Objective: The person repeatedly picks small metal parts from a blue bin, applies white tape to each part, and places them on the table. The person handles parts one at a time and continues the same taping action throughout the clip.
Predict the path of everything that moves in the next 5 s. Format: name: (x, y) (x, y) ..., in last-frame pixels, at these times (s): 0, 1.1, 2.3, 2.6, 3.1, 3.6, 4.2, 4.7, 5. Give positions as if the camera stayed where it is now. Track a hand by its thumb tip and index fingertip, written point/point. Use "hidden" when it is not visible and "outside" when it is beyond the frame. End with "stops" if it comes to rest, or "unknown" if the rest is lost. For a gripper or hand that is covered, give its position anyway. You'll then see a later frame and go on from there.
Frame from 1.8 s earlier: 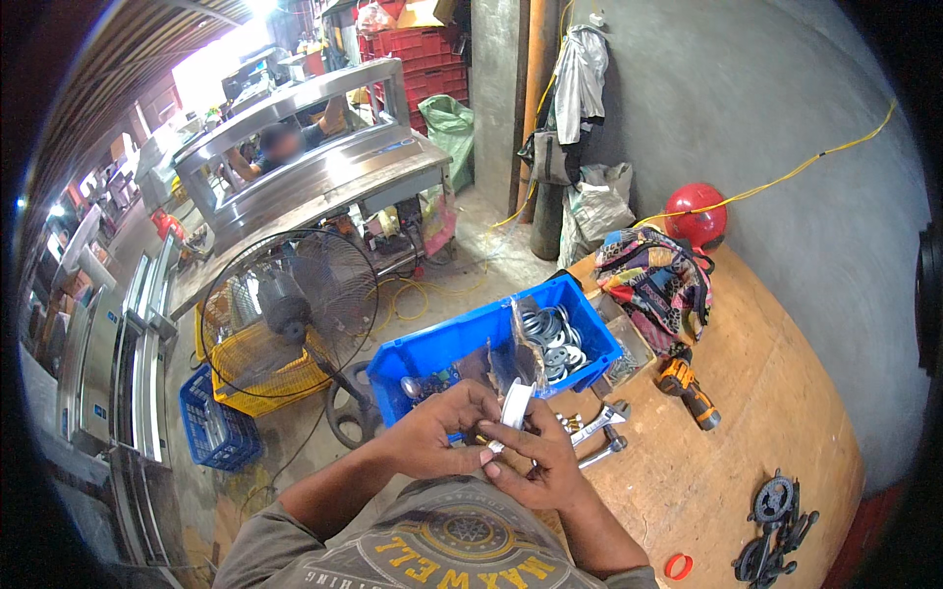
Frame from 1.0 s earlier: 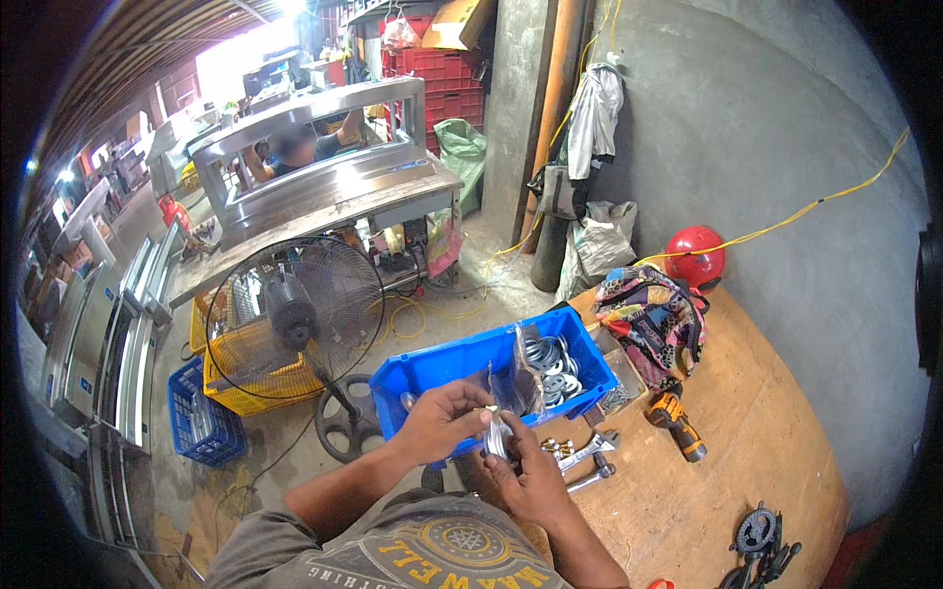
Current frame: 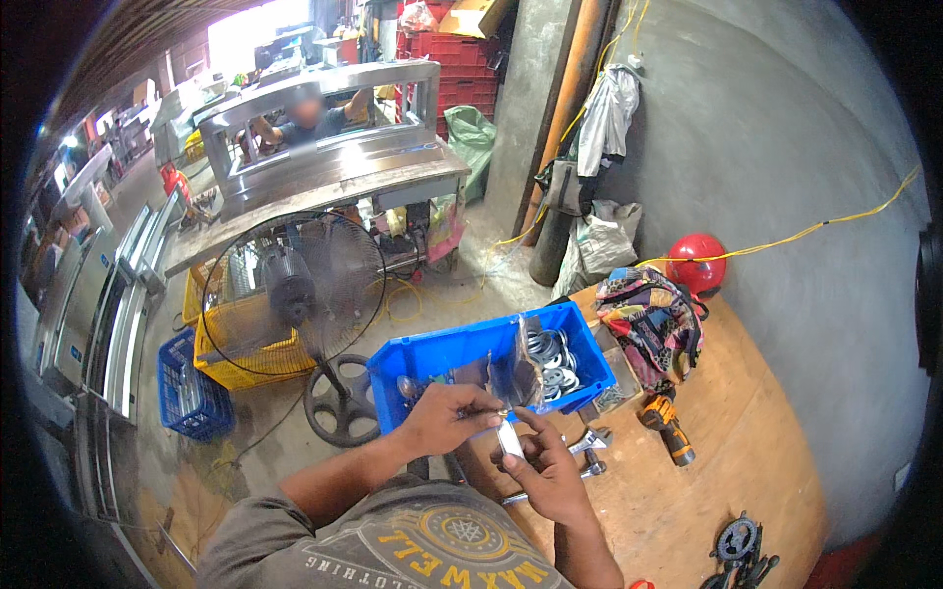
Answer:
white thread seal tape roll: (510, 443) (532, 388) (489, 420) (494, 422) (492, 432) (499, 439) (519, 409) (507, 402) (507, 412)
small brass threaded fitting: (501, 414) (506, 429) (476, 388) (483, 394) (476, 398) (486, 405) (503, 444) (504, 433) (495, 414)
left hand: (496, 421)/(496, 407) (505, 441)/(506, 427) (474, 397)/(477, 380) (479, 402)/(481, 386) (474, 408)/(472, 392) (475, 420)/(481, 410) (490, 454)/(494, 447) (493, 445)/(496, 432) (488, 421)/(489, 411)
right hand: (503, 458)/(517, 412) (543, 409)/(544, 360) (476, 441)/(480, 408) (488, 428)/(486, 409) (487, 447)/(483, 417) (500, 452)/(494, 417) (526, 419)/(523, 373) (509, 409)/(505, 378) (490, 430)/(483, 395)

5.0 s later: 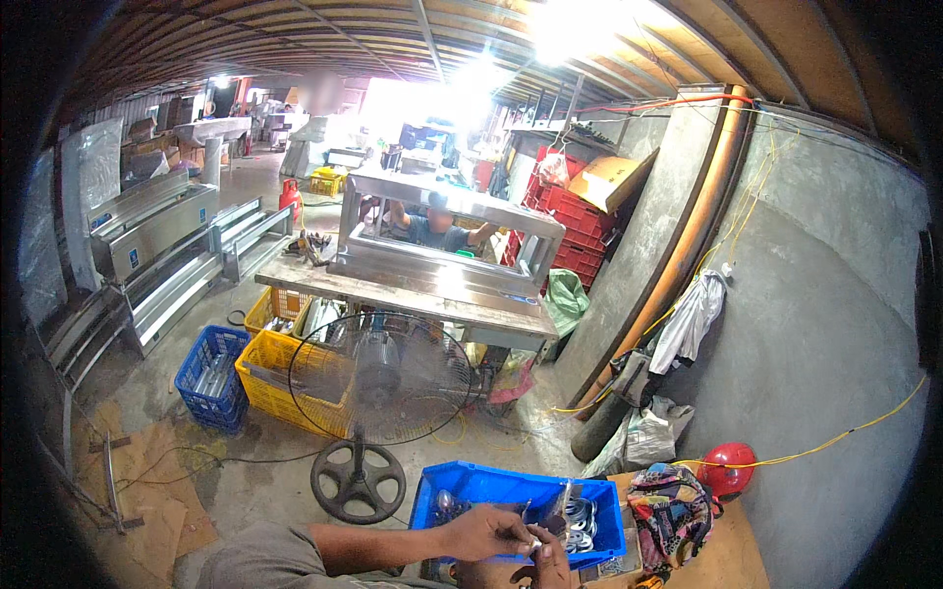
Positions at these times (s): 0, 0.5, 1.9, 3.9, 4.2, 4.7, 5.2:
white thread seal tape roll: (536, 548) (513, 545) (537, 562) (539, 550) (527, 557) stops
small brass threaded fitting: (530, 545) (518, 517) (511, 542) (524, 548) (519, 544) (517, 547) (528, 546)
left hand: (524, 548)/(526, 542) (510, 523)/(511, 517) (493, 546)/(503, 543) (513, 555)/(531, 540) (517, 550)/(526, 537) (516, 558)/(532, 545) (514, 558)/(538, 536)
right hand: (514, 557)/(524, 528) (503, 560)/(506, 546) (534, 570)/(552, 540) (522, 556)/(522, 548) (523, 551)/(525, 541) (522, 553)/(515, 553) (529, 548)/(527, 546)

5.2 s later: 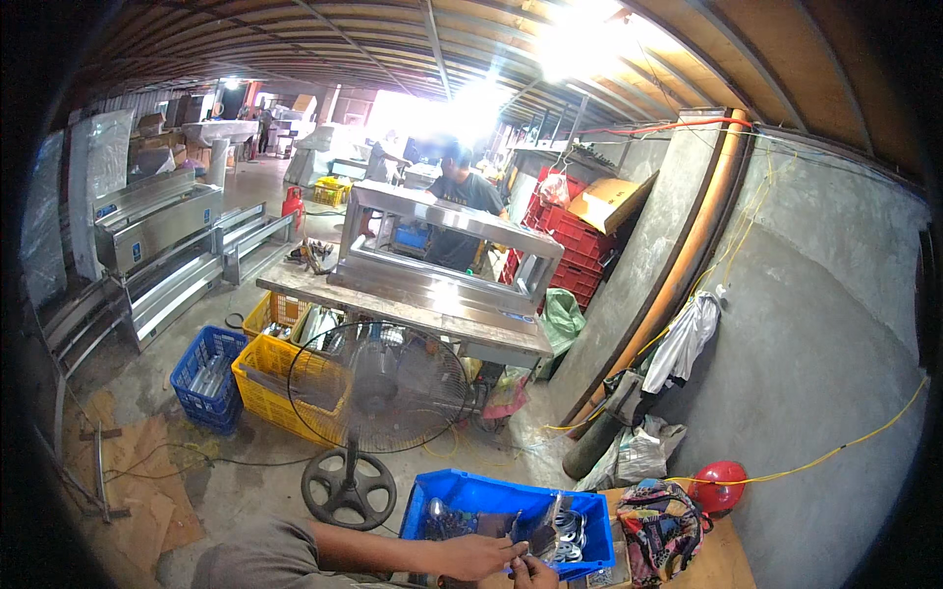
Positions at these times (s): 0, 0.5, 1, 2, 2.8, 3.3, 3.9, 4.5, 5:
white thread seal tape roll: (519, 567) (522, 559) (514, 545) hidden hidden hidden hidden hidden hidden
small brass threaded fitting: (517, 554) (512, 548) (494, 532) hidden hidden hidden hidden hidden hidden
left hand: (504, 566)/(528, 545) (511, 553)/(517, 542) (499, 549)/(497, 538) outside (445, 542)/(470, 543) (424, 555)/(424, 555) (432, 553)/(432, 553) stops
right hand: (518, 556)/(516, 554) (513, 553)/(515, 549) (503, 550)/(503, 546) outside outside outside outside outside outside

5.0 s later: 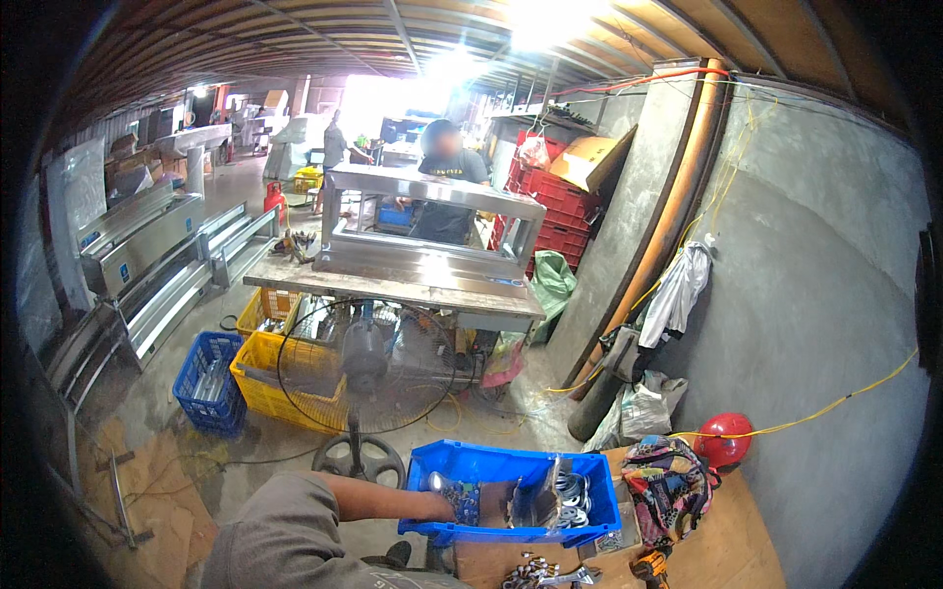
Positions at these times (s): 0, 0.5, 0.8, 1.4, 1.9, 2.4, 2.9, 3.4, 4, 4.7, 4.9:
white thread seal tape roll: hidden hidden hidden (539, 510) (517, 483) (521, 477) (537, 481) (548, 473) (548, 452) (527, 453) (541, 446)
small brass threaded fitting: hidden hidden hidden (517, 511) (502, 490) (513, 490) (522, 487) (522, 476) (522, 462) (519, 444) (530, 440)
left hand: (443, 527)/(446, 525) (441, 526)/(446, 523) (443, 522)/(448, 519) (512, 531)/(515, 520) (501, 496)/(509, 488) (501, 493)/(509, 493) (520, 493)/(520, 491) (529, 485)/(532, 474) (523, 462)/(525, 449) (512, 447)/(508, 438) (523, 443)/(521, 436)
right hand: (547, 583)/(549, 577) (547, 580)/(550, 574) (546, 579)/(554, 570) (526, 528)/(528, 522) (506, 502)/(504, 496) (507, 496)/(506, 487) (515, 488)/(515, 477) (525, 483)/(526, 468) (528, 473)/(529, 450) (527, 452)/(529, 445) (529, 449)/(532, 446)

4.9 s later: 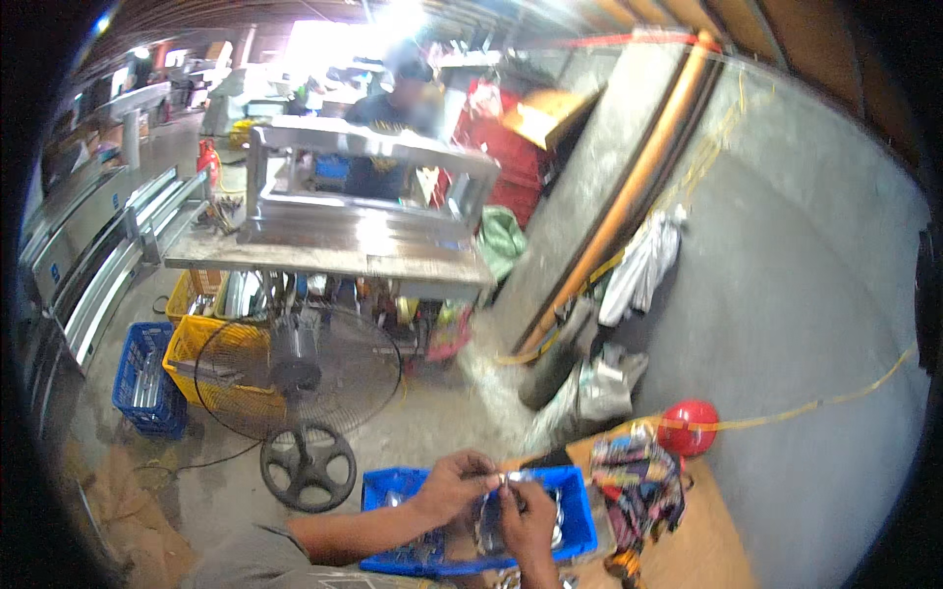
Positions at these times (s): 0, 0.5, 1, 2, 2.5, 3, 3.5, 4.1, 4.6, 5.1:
white thread seal tape roll: (516, 484) (510, 492) (492, 503) hidden hidden (483, 506) (483, 505) (476, 510) (476, 511) (470, 517)
small brass threaded fitting: (502, 479) (495, 487) (479, 500) hidden hidden (464, 504) (465, 506) (464, 503) (462, 508) (456, 519)
left hand: (494, 482)/(491, 473) (496, 490)/(504, 472) (478, 500)/(482, 490) (461, 508)/(461, 499) (461, 520)/(464, 503) (468, 506)/(468, 510) (461, 507)/(466, 513) (465, 502)/(463, 501) (466, 512)/(475, 499) (453, 523)/(462, 511)
right hand: (502, 490)/(504, 483) (496, 496)/(498, 490) (479, 505)/(484, 500) (455, 511)/(464, 498) (464, 517)/(469, 508) (475, 514)/(477, 505) (467, 524)/(468, 503) (465, 520)/(468, 513) (464, 520)/(468, 515) (456, 528)/(458, 523)

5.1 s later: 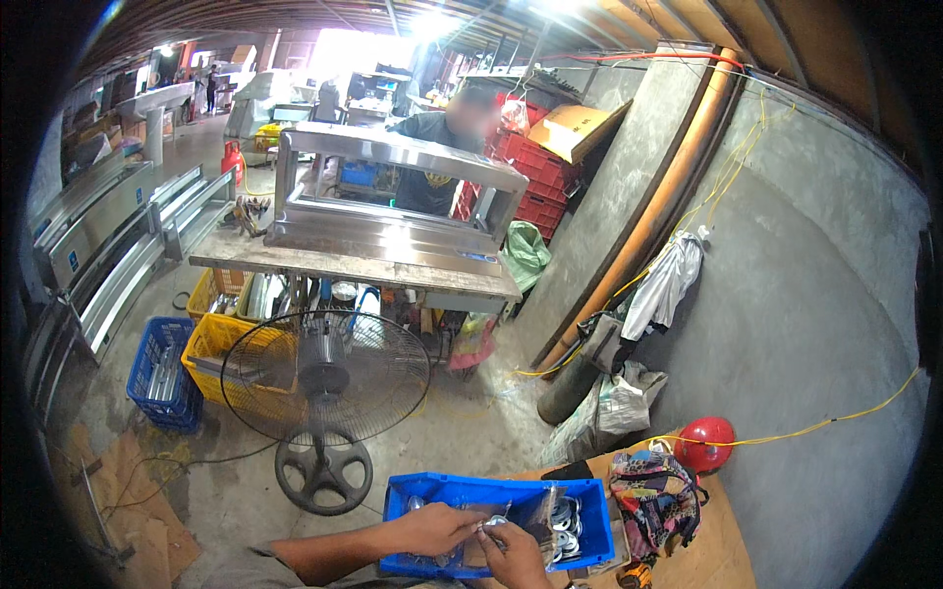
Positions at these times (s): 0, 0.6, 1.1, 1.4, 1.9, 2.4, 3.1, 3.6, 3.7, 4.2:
white thread seal tape roll: (495, 524) (492, 523) (499, 518) (501, 514) (503, 516) (493, 535) (522, 531) (519, 512) (510, 516) (492, 542)
small brass threaded fitting: (480, 526) (479, 517) (485, 520) (487, 521) (485, 516) (482, 505) (501, 537) (503, 546) (501, 538) (491, 512)
left hand: (478, 530)/(486, 519) (480, 525)/(478, 512) (483, 532)/(483, 515) (485, 539)/(490, 516) (485, 527)/(486, 511) (475, 514)/(478, 501) (485, 545)/(498, 533) (490, 555)/(494, 544) (489, 545)/(494, 533) (480, 518)/(485, 509)
right hand: (481, 535)/(483, 530) (482, 529)/(482, 521) (486, 527)/(488, 525) (494, 525)/(492, 525) (492, 530)/(491, 523) (486, 545)/(501, 514) (530, 540)/(538, 500) (531, 519)/(529, 484) (522, 525)/(518, 490) (514, 554)/(514, 507)

